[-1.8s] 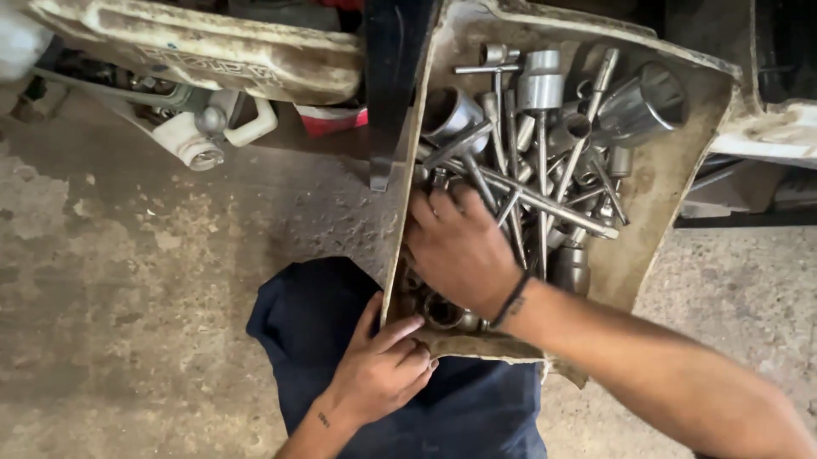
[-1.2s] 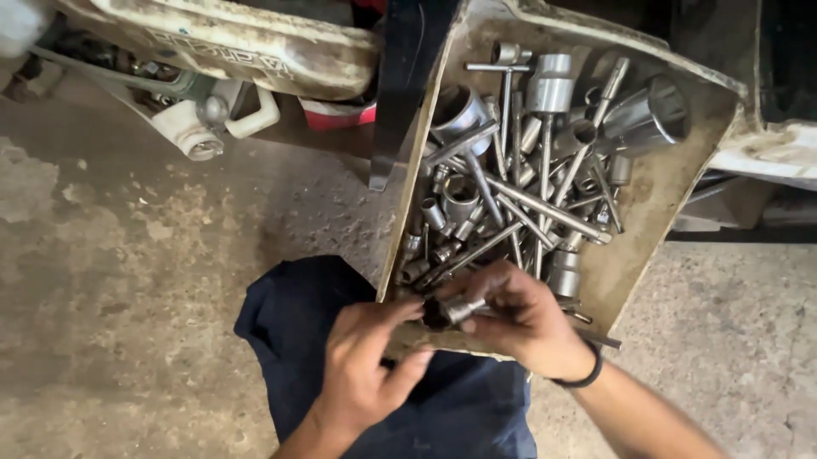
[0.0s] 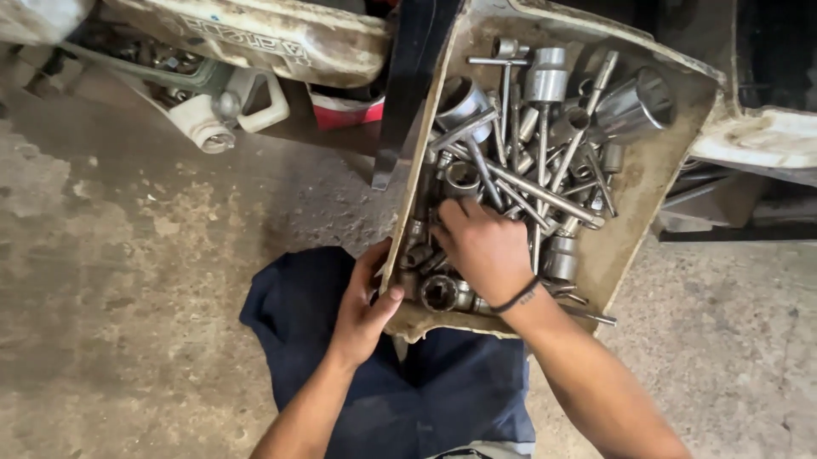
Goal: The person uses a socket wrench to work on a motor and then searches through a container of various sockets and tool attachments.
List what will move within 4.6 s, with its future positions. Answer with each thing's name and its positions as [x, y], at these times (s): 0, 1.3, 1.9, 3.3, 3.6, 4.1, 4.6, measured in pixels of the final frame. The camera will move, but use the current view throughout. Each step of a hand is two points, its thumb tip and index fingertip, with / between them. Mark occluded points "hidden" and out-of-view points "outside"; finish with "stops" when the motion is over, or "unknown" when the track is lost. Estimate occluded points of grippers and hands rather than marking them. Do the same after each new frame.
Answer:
cut-open plastic tool tray: [539, 179] [556, 175] [556, 175] [556, 175] [556, 175] [536, 187] [551, 177]
stubby steel socket: hidden hidden [479, 293] [493, 334] [451, 277] hidden hidden
left hand: [403, 290]/[389, 244] [418, 287]/[436, 262] [468, 306]/[486, 286] [493, 360]/[484, 319] [450, 281]/[445, 270] [503, 302]/[518, 282] [527, 310]/[568, 271]
right hand: [438, 230]/[451, 224] [596, 289]/[598, 286] [520, 341]/[532, 313] [530, 340]/[508, 357] [595, 326]/[567, 362] [584, 341]/[557, 349] [595, 356]/[561, 353]

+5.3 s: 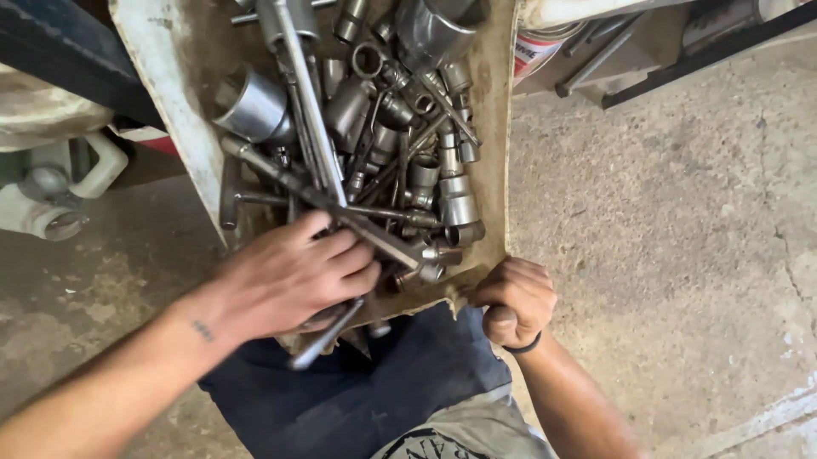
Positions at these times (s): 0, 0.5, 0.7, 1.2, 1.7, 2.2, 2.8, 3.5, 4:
cut-open plastic tool tray: [351, 147] [345, 168] [351, 174] [351, 174] [351, 174] [349, 174] [356, 167] [359, 166] [356, 172]
small chrome socket: hidden hidden hidden hidden [465, 315] [441, 262] stops
thick steel extension bar: [325, 204] [321, 227] [319, 228] [317, 231] [326, 236] stops
long chrome extension bar: [310, 102] [267, 142] stops
T-handle wrench with socket: [291, 57] [285, 80] stops
left hand: [348, 290]/[359, 271] [302, 279]/[321, 262] [318, 229]/[312, 225] [315, 229]/[305, 239] [388, 384]/[387, 356] [298, 313]/[281, 290] [248, 276]/[273, 245] [243, 287]/[244, 245] [248, 287]/[243, 236]
right hand: [503, 321]/[471, 306] [433, 279]/[459, 289] [420, 263]/[422, 261] [424, 259]/[420, 244] [469, 335]/[458, 301] [468, 287]/[467, 273] [446, 241]/[445, 238] [451, 237]/[454, 232] [466, 225]/[456, 214]

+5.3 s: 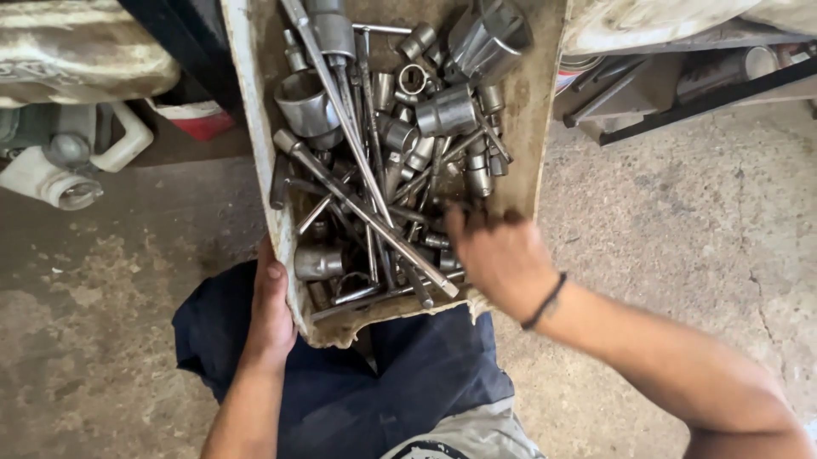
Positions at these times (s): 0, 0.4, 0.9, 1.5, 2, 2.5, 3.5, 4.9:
cut-open plastic tool tray: [396, 159] [393, 157] [393, 158] [403, 155] [404, 154] [414, 150] [410, 148] [407, 163]
thick steel extension bar: [366, 213] [366, 213] [366, 213] [366, 213] [366, 213] [389, 202] [401, 275] [398, 283]
left hand: [274, 261]/[272, 212] [276, 263]/[276, 210] [275, 267]/[278, 214] [278, 269]/[289, 225] [278, 273]/[288, 231] [304, 279]/[285, 241] [298, 281]/[276, 248] [302, 292]/[282, 256]
right hand: [471, 233]/[461, 218] [489, 256]/[492, 254] [439, 146]/[438, 140] [399, 174]/[376, 154] [431, 174]/[425, 166] [397, 190]/[413, 178] [479, 301]/[479, 252] outside/[483, 23]

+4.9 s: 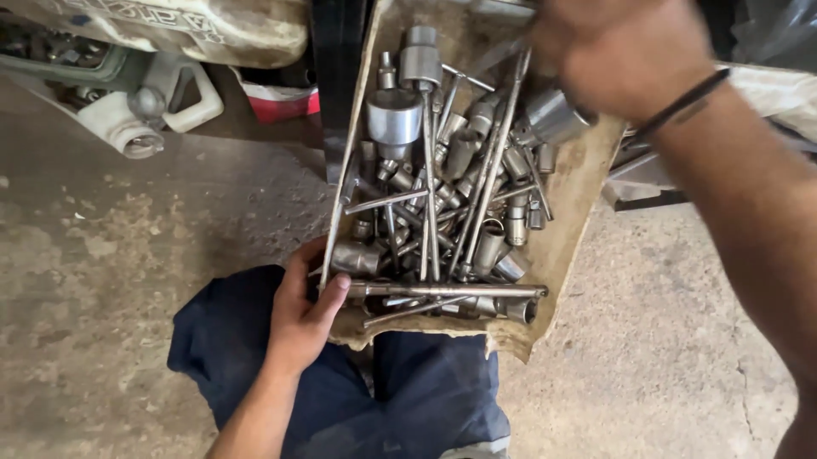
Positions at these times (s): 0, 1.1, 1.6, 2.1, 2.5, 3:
cut-open plastic tool tray: [466, 179] [479, 169] [479, 173] [480, 162] stops
medium steel socket: hidden hidden hidden [464, 275] [450, 311] [420, 305]
left hand: [343, 278]/[328, 241] [346, 275]/[330, 238] [344, 274]/[329, 236] [386, 314]/[363, 281] [448, 320]/[444, 295] [417, 322]/[405, 291]
right hand: [551, 49]/[559, 73] [459, 219]/[449, 203] [453, 211]/[451, 201] [478, 292]/[477, 262] [463, 320]/[470, 295] [462, 328]/[474, 290]

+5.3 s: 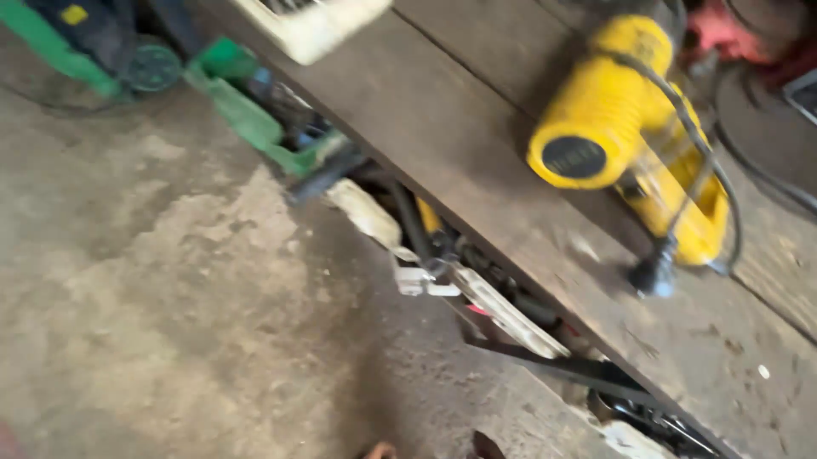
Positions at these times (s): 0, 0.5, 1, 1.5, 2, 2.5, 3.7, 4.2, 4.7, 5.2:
dark-handled sledge hammer: hidden hidden hidden [413, 228] [290, 377] outside outside outside outside outside
yellow-handled hammer: [428, 214] [428, 214] [428, 214] [428, 214] [428, 214] [410, 161] [348, 172] stops
white plastic bin of wrenches: [511, 312] [511, 312] [511, 312] [511, 312] [511, 312] [511, 312] [511, 312] [512, 300] [460, 321] [499, 325]
left hand: [411, 433]/[412, 421] [360, 437]/[357, 427] [350, 320]/[352, 322] [310, 281]/[329, 276] [294, 343]/[293, 348] outside outside outside outside outside
right hand: [495, 434]/[496, 420] [442, 234]/[453, 248] [483, 223]/[474, 220] [389, 270]/[392, 279] [272, 453]/[290, 433] [406, 197]/[424, 173] [410, 227]/[436, 200] [483, 340]/[503, 338] [433, 350]/[447, 356] [522, 344]/[529, 326]

